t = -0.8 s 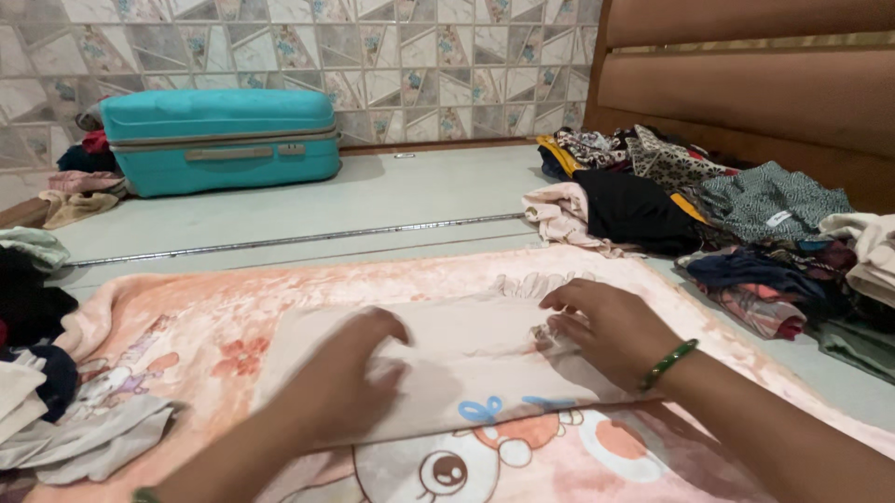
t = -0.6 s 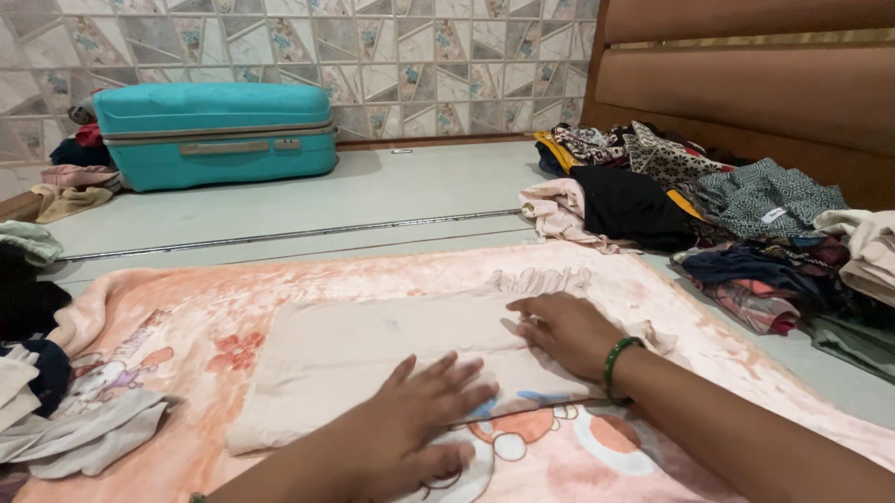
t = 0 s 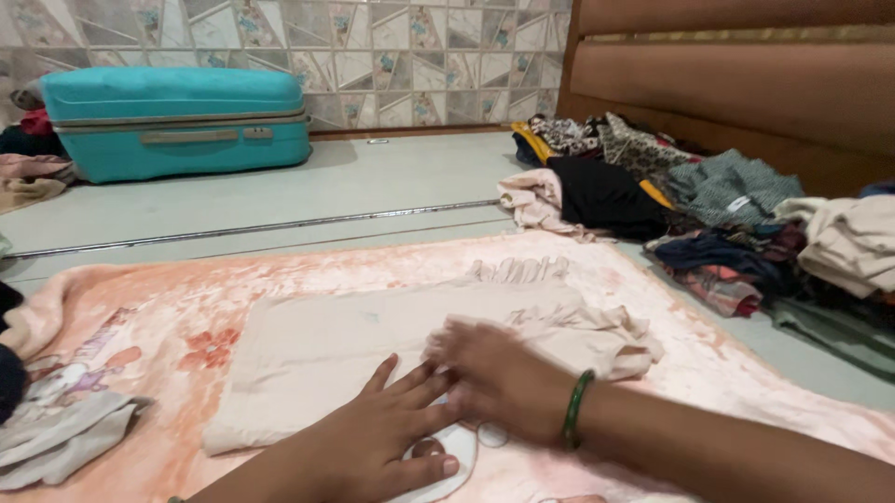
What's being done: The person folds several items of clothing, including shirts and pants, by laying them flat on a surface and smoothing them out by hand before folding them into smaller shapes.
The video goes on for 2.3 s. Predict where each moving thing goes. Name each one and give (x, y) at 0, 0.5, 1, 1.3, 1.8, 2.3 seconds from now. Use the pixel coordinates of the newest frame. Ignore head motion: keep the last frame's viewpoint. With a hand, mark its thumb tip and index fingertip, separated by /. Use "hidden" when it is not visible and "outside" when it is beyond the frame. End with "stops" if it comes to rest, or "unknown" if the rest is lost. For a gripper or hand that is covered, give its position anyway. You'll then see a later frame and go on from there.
pale pink ruffled shirt: (417, 349) (420, 357) (428, 361) stops
left hand: (452, 467)/(469, 398) (448, 475)/(476, 399) (299, 428)/(281, 368) (251, 401)/(247, 358) (229, 459)/(230, 428) (207, 461)/(209, 464)
right hand: (464, 389)/(444, 345) (568, 386)/(552, 334) stops

